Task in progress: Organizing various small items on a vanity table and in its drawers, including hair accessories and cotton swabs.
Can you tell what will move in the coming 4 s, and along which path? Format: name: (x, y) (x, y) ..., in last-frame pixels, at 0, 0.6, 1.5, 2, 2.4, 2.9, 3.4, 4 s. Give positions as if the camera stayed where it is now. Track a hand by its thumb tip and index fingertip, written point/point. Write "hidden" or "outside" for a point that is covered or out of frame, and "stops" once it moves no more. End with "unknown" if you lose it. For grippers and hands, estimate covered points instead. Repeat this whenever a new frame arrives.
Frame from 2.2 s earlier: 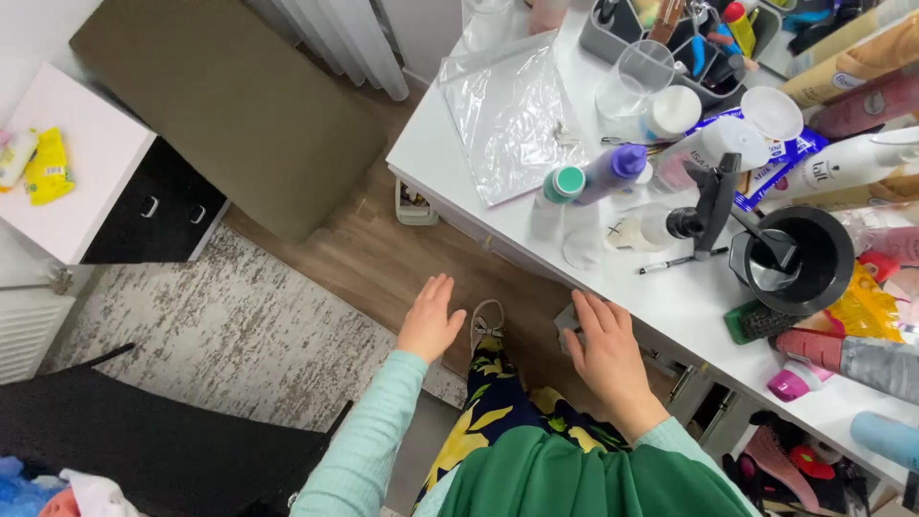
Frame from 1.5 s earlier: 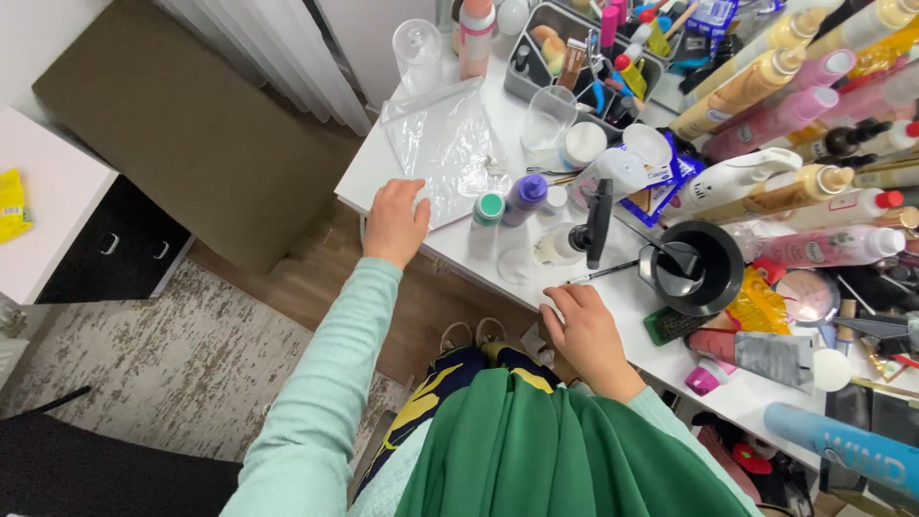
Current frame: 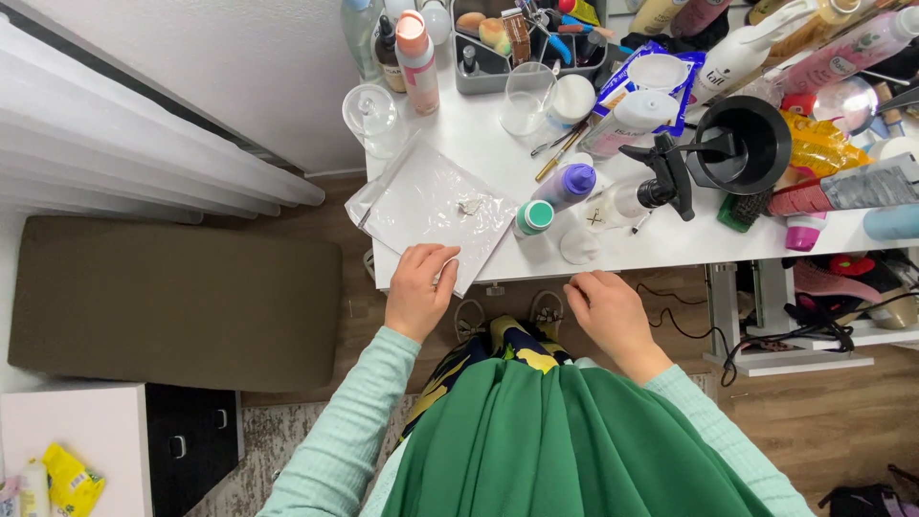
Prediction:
small white bottle with green cap: (533, 220) (526, 202) (528, 162) stops
white vanity drawer: hidden hidden hidden (499, 280) (506, 291) (500, 316) (505, 340) (507, 362)
left hand: (453, 262)/(458, 251) (541, 217)/(531, 179) (496, 117)/(497, 120) (403, 191)/(405, 175) (376, 238)/(374, 224) (438, 370)/(432, 357) (431, 425)/(431, 410) (403, 365)/(403, 360)
right hand: (569, 290)/(575, 286) (554, 277)/(555, 246) (551, 273)/(553, 259) (496, 317)/(497, 293) (492, 327)/(497, 319) (582, 341)/(587, 331) (579, 412)/(590, 397) (510, 383)/(506, 361)

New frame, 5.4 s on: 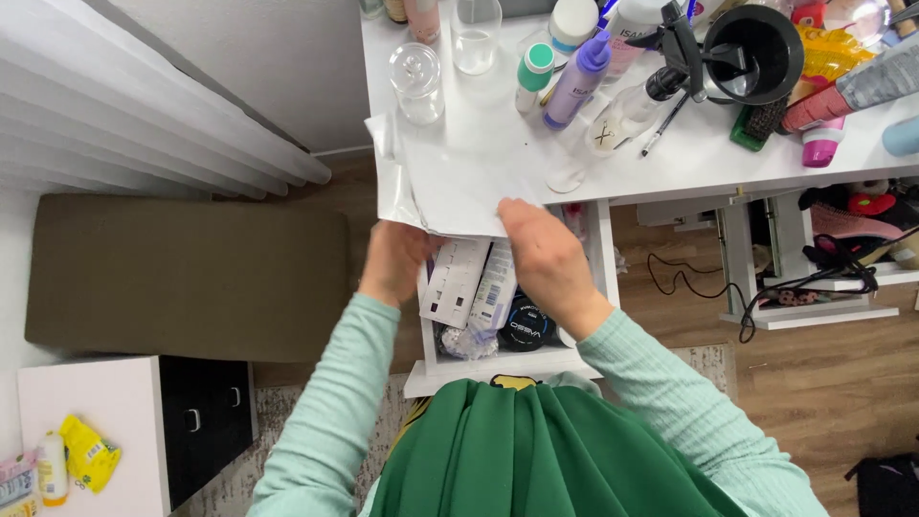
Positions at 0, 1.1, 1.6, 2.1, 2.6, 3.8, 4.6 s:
plastic packaging with pink portrait print: (448, 180) (422, 227) (427, 296) (417, 308) (480, 240) outside outside
round white cotton pad: (564, 177) hidden hidden hidden (638, 199) hidden hidden
left hand: (406, 192)/(432, 184) (451, 254)/(454, 242) (468, 307)/(459, 297) (456, 313)/(442, 305) (525, 252)/(503, 243) outside outside
right hand: (512, 227)/(501, 205) (534, 211)/(543, 162) (501, 135)/(475, 116) (505, 205)/(496, 193) (628, 201)/(622, 197) outside outside

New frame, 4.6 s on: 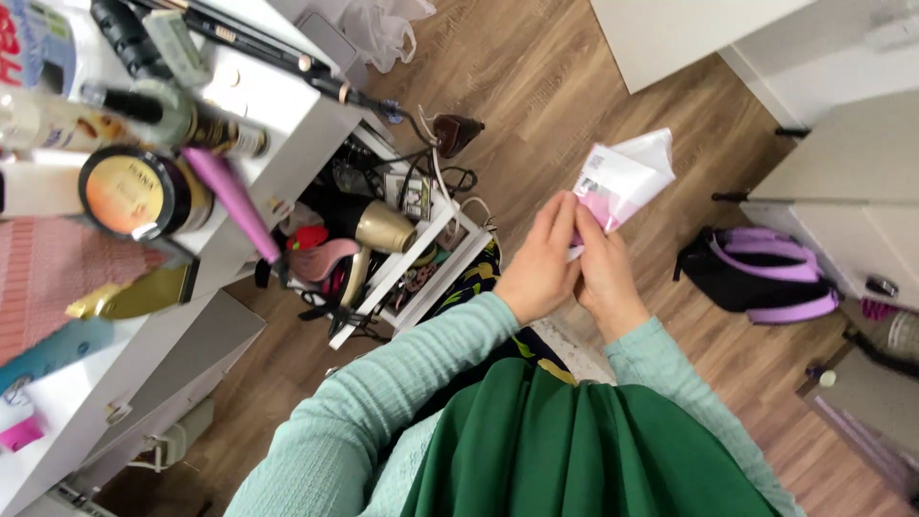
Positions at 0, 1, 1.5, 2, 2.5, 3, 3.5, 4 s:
plastic packaging with pink portrait print: (620, 184) outside (480, 34) outside (493, 5) outside (500, 25) outside
blue checked scrunchie: hidden (385, 110) (385, 110) (390, 112) (389, 108) (436, 53) (451, 20) (456, 13)
white plastic bag: (381, 26) (381, 26) (381, 26) (381, 26) (381, 26) (381, 26) outside outside
left hand: (581, 256)/(569, 192) (443, 50)/(443, 50) (388, 120)/(389, 124) (382, 116)/(378, 114) (385, 109)/(381, 114) (433, 59)/(421, 46) (445, 14)/(444, 21) (451, 6)/outside
right hand: (580, 203)/(569, 204) (519, 18)/(522, 31) (472, 49)/(475, 58) (480, 21)/(481, 32) (487, 32)/(482, 31) (496, 5)/(493, 7) (496, 33)/(501, 46) (442, 8)/(441, 18)

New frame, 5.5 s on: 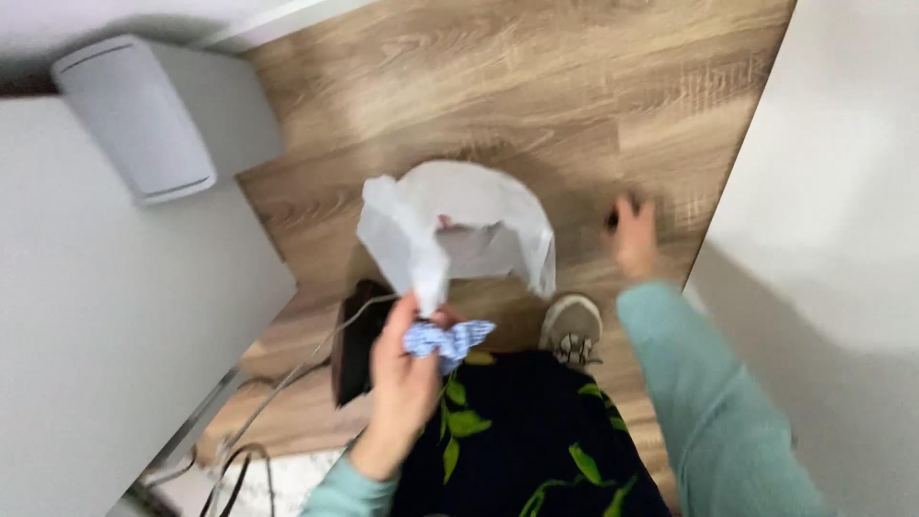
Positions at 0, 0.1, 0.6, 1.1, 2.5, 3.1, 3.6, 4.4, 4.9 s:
blue checked scrunchie: (447, 342) (460, 382) outside hidden hidden hidden hidden hidden hidden
black spiral hair tie: (615, 217) (605, 302) outside hidden hidden hidden hidden hidden hidden
white plastic bag: (457, 230) (428, 251) hidden hidden hidden hidden hidden hidden hidden
left hand: (440, 328)/(449, 312) (450, 365)/(457, 329) outside unknown
right hand: (604, 233)/(611, 209) (594, 308)/(603, 295) outside unknown

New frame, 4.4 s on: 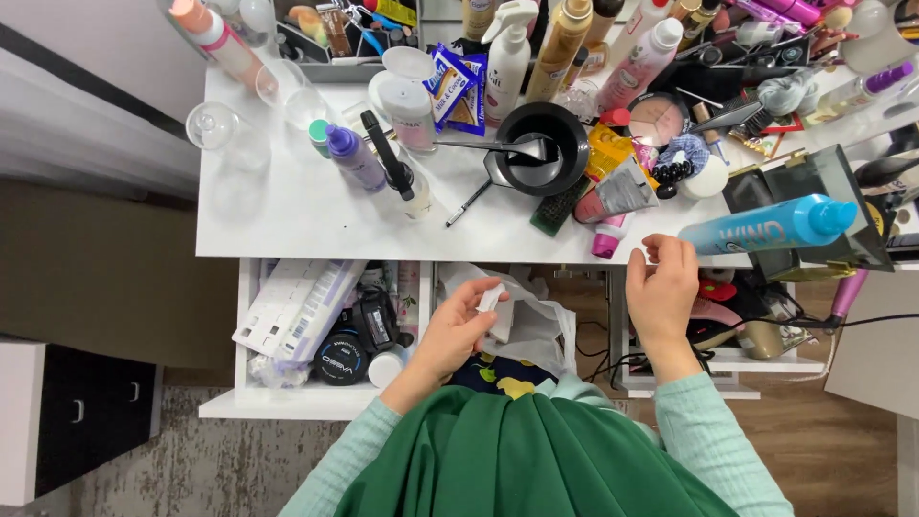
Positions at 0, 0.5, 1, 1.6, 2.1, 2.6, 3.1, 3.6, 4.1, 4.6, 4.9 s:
plastic packaging with pink portrait print: hidden (482, 325) (377, 357) (242, 325) hidden hidden hidden hidden hidden hidden hidden
white plastic bag: (510, 319) (483, 311) (394, 326) (403, 299) (374, 290) (141, 335) (113, 349) (166, 318) (158, 362) (147, 321) (75, 296)
blue and white sachets: (457, 89) (457, 89) (453, 102) (485, 25) (287, 296) (50, 342) (60, 337) outside (9, 345) (22, 337) outside
small orange packet: hidden hidden hidden hidden hidden (433, 138) (469, 113) (155, 331) hidden hidden hidden
left hand: (491, 315)/(498, 282) (413, 331)/(413, 277) (238, 404)/(236, 349) (175, 351)/(200, 279) (41, 366)/(92, 261) outside outside outside outside outside outside
right hand: (642, 254)/(647, 244) (547, 301)/(554, 299) (428, 86)/(444, 35) (496, 24)/(500, 48) (304, 306)/(298, 299) (455, 137)/(458, 132) (470, 117)/(479, 112) (152, 346)/(165, 340) (187, 355)/(190, 360) (166, 352)/(165, 351) (188, 343)/(187, 341)

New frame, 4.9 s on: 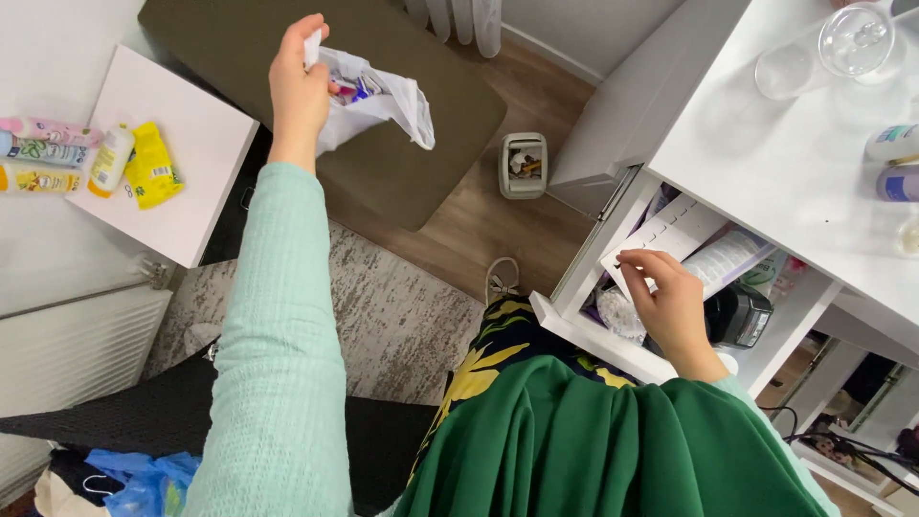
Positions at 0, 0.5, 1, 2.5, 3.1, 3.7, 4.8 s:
white plastic bag: (366, 103) (324, 86) stops
long white hair clip display card: (668, 237) (668, 237) (668, 237) (734, 274) (781, 259) (756, 205) (703, 280)
left hand: (315, 75)/(322, 21) (344, 142)/(325, 118) (533, 206)/(542, 189) (628, 266)/(638, 265) (632, 237)/(620, 203) (796, 296)/(788, 289) (782, 308)/(744, 312)
right hand: (627, 267)/(617, 261) (636, 275)/(633, 268) (711, 277)/(713, 278) (850, 292)/(840, 272) (879, 312)/(897, 298) outside (770, 321)/(762, 332)

